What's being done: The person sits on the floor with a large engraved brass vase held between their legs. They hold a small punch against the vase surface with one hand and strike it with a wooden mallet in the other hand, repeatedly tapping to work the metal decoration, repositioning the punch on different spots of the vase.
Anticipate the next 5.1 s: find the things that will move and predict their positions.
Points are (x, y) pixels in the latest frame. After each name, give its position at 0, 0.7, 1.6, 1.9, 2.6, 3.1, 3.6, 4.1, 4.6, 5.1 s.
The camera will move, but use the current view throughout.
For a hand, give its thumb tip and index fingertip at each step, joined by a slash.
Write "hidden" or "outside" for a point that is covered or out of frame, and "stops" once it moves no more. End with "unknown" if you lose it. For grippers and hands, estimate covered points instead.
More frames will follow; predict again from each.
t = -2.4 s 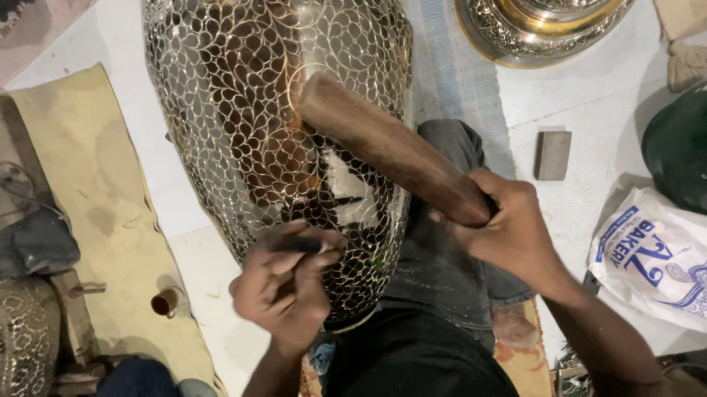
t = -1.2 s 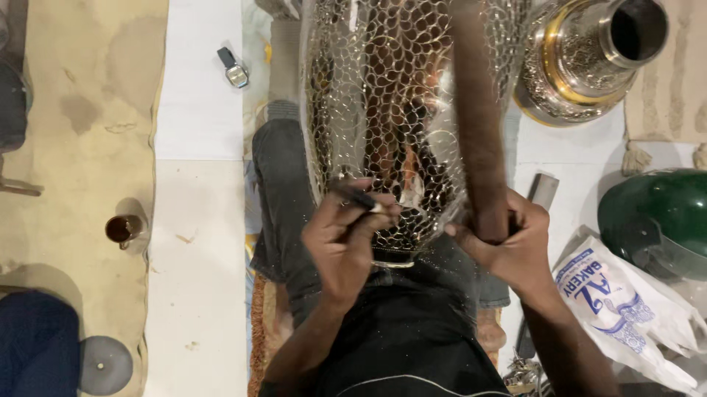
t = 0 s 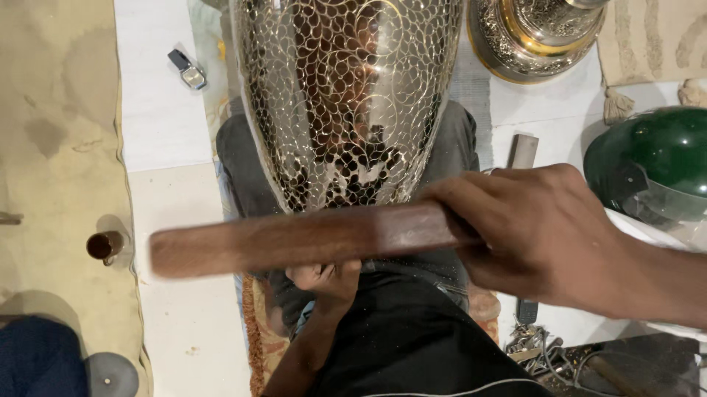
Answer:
wooden mallet: (320, 237) (322, 258) (315, 272) (317, 252) (321, 250) (264, 267) (299, 272) (309, 270) (341, 256) (339, 249)
left hand: (344, 234)/(331, 231) (299, 287)/(320, 226) (343, 277)/(341, 233) (356, 251)/(338, 231) (362, 252)/(341, 227) (357, 257)/(343, 232) (364, 261)/(342, 233) (371, 259)/(360, 240) (358, 251)/(357, 240) (365, 253)/(362, 247)
right hand: (470, 233)/(438, 196) (436, 244)/(443, 219) (444, 245)/(458, 223) (452, 227)/(452, 214) (436, 228)/(454, 214) (454, 229)/(448, 221) (453, 241)/(464, 227) (469, 239)/(475, 233) (484, 238)/(474, 230) (483, 232)/(478, 227)

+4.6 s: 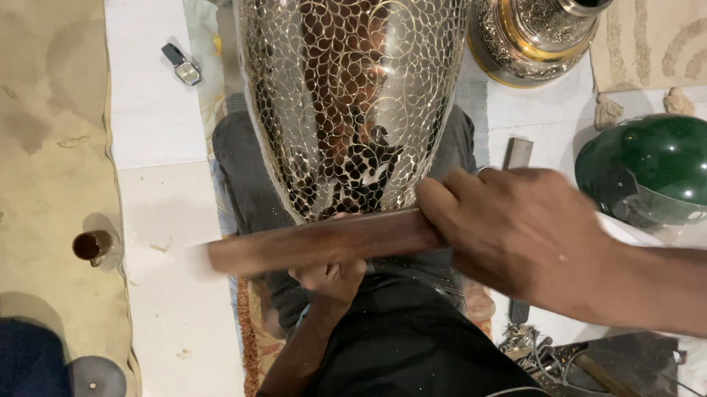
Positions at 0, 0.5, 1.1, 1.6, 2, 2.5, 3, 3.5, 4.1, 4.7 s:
wooden mallet: (329, 241) (328, 235) (347, 228) (402, 136) (381, 166) (359, 203) (361, 204) (357, 197) (340, 195) (355, 186)
small metal punch: hidden hidden hidden (296, 217) (352, 208) hidden hidden hidden hidden hidden
left hand: (346, 240)/(344, 231) (351, 242)/(349, 236) (347, 235)/(350, 236) (320, 223)/(308, 216) (352, 206)/(349, 193) (351, 221)/(352, 224) (358, 218)/(355, 212) (353, 218)/(352, 210) (356, 220)/(359, 206) (360, 212)/(362, 204)
right hand: (461, 224)/(452, 216) (460, 218)/(455, 213) (480, 231)/(467, 203) (442, 218)/(464, 202) (459, 241)/(454, 199) (518, 212)/(498, 186) (508, 217)/(488, 186) (507, 215)/(487, 186) (497, 198)/(478, 194) (497, 208)/(485, 173)

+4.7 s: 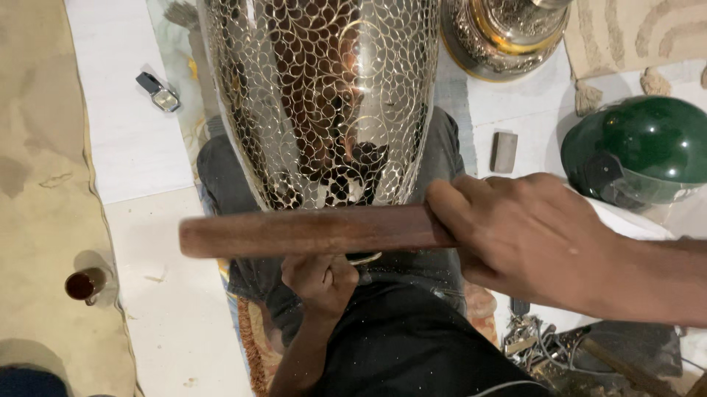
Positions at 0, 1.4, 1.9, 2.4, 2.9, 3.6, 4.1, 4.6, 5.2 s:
wooden mallet: (320, 232) (266, 242) (281, 216) (317, 187) (313, 156) (329, 143) (340, 128) (326, 94) (327, 114)
left hand: (335, 251)/(336, 242) (363, 226)/(355, 221) (361, 215)/(349, 206) (345, 205)/(327, 195) (346, 195)/(327, 175) (334, 191)/(333, 185) (331, 182)/(336, 173) (346, 173)/(350, 174) (352, 179)/(358, 191)
right hand: (478, 243)/(460, 207) (459, 224)/(427, 194) (428, 212)/(417, 173) (436, 181)/(414, 146) (445, 178)/(430, 134) (452, 155)/(435, 126) (458, 142)/(445, 122) (461, 140)/(439, 106) (451, 143)/(440, 109)

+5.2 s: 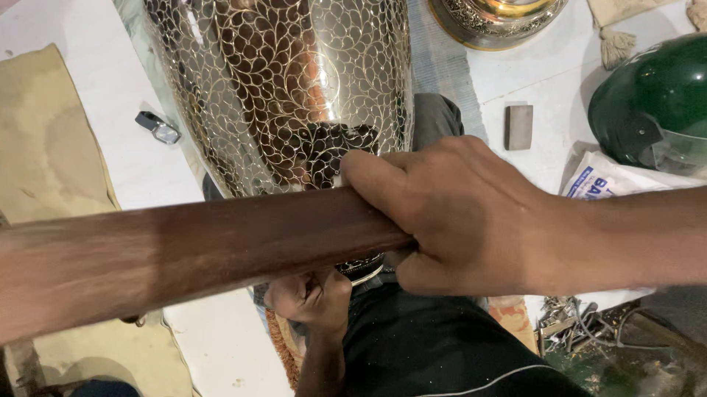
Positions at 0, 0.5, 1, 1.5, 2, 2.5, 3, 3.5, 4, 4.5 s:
wooden mallet: (210, 251) (212, 246) (218, 261) (245, 206) (384, 137) (384, 193) (397, 201) (391, 193) (370, 191) (369, 162)
small metal punch: hidden hidden hidden (286, 245) (381, 208) hidden hidden hidden hidden hidden
left hand: (315, 254)/(322, 270) (315, 254)/(319, 263) (315, 253)/(324, 259) (317, 241)/(296, 231) (369, 212)/(375, 188) (378, 216)/(386, 196) (377, 222)/(388, 209) (381, 226)/(393, 214) (387, 224)/(404, 201) (388, 227)/(403, 205)
right hand: (404, 243)/(381, 198) (402, 241)/(369, 189) (429, 227)/(391, 208) (438, 218)/(404, 199) (458, 195)/(463, 174) (537, 185)/(525, 178) (536, 179)/(524, 157) (531, 188)/(519, 167) (534, 189)/(519, 167) (535, 179)/(518, 158)

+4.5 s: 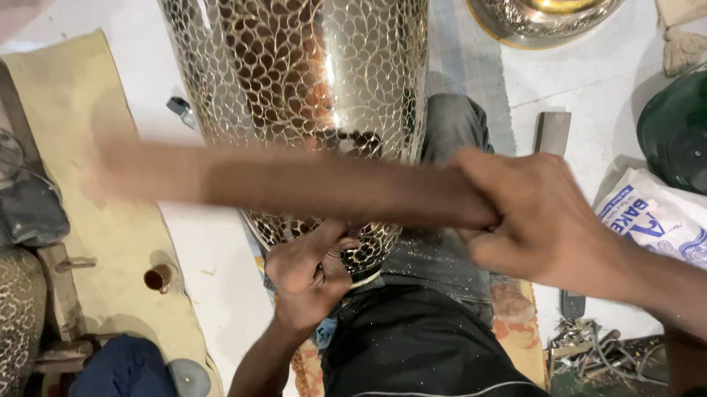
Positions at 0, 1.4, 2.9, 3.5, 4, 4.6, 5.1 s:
wooden mallet: (298, 184) (323, 195) (354, 197) (349, 164) (264, 249) (185, 220) (213, 229)
left hand: (328, 247)/(338, 229) (327, 250)/(343, 217) (329, 249)/(341, 210) (310, 240)/(292, 221) (302, 253)/(302, 248) (293, 248)/(280, 230) (298, 251)/(289, 250)
right hand: (475, 220)/(458, 195) (478, 238)/(469, 205) (495, 241)/(482, 198) (429, 241)/(425, 212) (442, 237)/(420, 208) (406, 229)/(395, 207) (428, 241)/(398, 196)

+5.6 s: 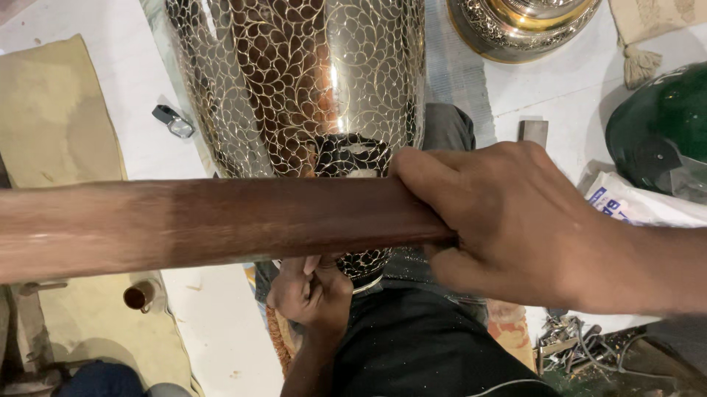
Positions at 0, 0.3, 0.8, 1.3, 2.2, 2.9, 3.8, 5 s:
wooden mallet: (226, 221) (275, 239) (296, 243) (292, 245) (262, 225) (280, 210) (286, 183) (227, 180)
left hand: (314, 256)/(309, 244) (321, 258)/(311, 243) (317, 254)/(312, 246) (314, 250)/(309, 234) (325, 239)/(328, 226) (319, 240)/(317, 205) (316, 228)/(308, 203) (298, 215)/(289, 188)
right hand: (446, 242)/(425, 192) (452, 218)/(417, 199) (448, 233)/(423, 188) (447, 230)/(421, 193) (436, 231)/(424, 195) (433, 210)/(415, 176) (420, 198)/(405, 160) (386, 163)/(372, 144)

